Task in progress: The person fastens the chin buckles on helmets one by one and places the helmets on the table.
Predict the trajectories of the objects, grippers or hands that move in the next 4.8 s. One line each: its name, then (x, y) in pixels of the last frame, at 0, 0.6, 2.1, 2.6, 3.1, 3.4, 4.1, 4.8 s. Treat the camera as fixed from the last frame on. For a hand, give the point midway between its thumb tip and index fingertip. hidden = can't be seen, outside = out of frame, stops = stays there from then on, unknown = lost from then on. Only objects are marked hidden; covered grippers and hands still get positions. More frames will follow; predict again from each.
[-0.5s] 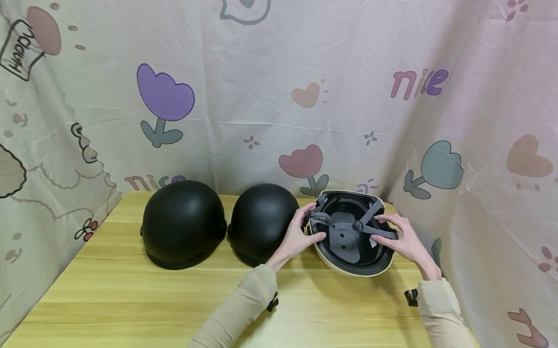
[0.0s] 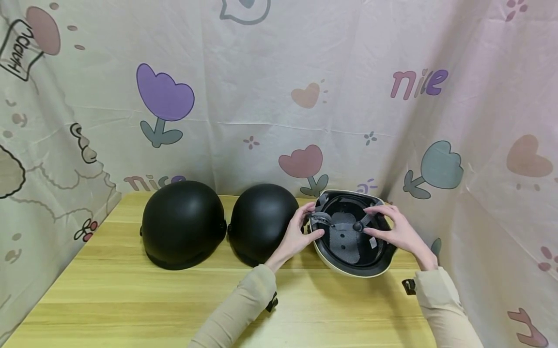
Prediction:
right hand: (361, 223) (338, 231) (351, 219) (353, 224) (348, 228) (350, 223) stops

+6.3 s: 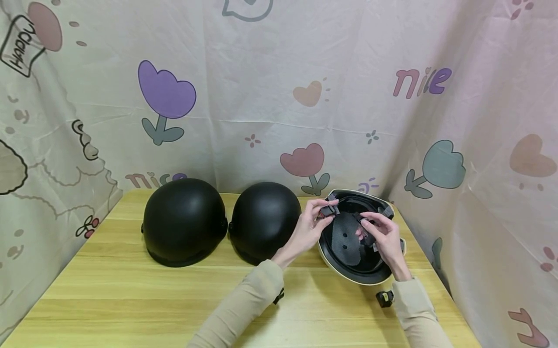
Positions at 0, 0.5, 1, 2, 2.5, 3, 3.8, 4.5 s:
left hand: (326, 212) (342, 219) (344, 219) (339, 226) (341, 232) (339, 236) stops
right hand: (358, 221) (359, 221) (363, 221) (362, 222) (358, 228) (355, 230) stops

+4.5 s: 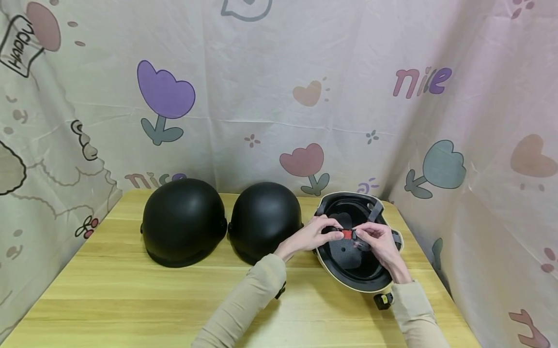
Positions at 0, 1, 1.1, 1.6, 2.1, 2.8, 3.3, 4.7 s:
cream helmet with chin strap: (356, 242) (358, 241) (358, 241) (356, 242) (353, 237) (353, 234) (351, 230) (344, 230)
left hand: (339, 237) (332, 227) (332, 229) (328, 236) (322, 231) (319, 232) (313, 219) (314, 213)
right hand: (353, 233) (354, 226) (353, 227) (352, 226) (375, 219) (376, 230) (378, 239) (365, 239)

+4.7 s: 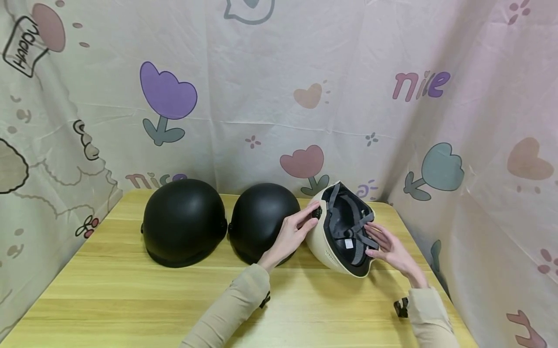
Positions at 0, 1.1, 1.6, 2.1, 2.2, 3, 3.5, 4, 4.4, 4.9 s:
left hand: (314, 214) (313, 213) (314, 211) (314, 210) (314, 210) (313, 209) (310, 206) (305, 205) (304, 207) (306, 209)
right hand: (364, 240) (362, 238) (356, 223) (335, 212) (332, 211) (322, 213) (333, 211) (341, 208) (354, 202) (370, 200)

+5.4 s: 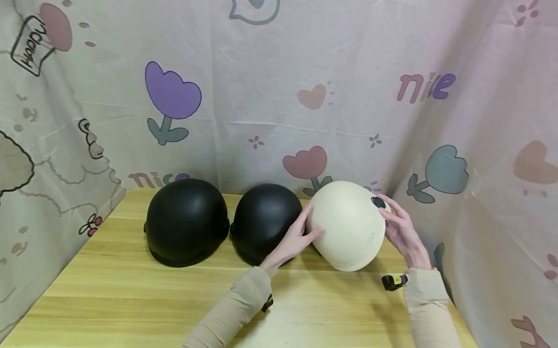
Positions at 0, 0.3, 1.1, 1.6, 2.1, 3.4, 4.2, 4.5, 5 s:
cream helmet with chin strap: (347, 225) (348, 226) (350, 228) (351, 229) (352, 230) (350, 236) stops
left hand: (314, 215) (316, 218) (316, 230) (318, 235) (319, 237) (321, 239) stops
right hand: (377, 203) (379, 206) (370, 209) (373, 210) (377, 217) (378, 230) (377, 234) stops

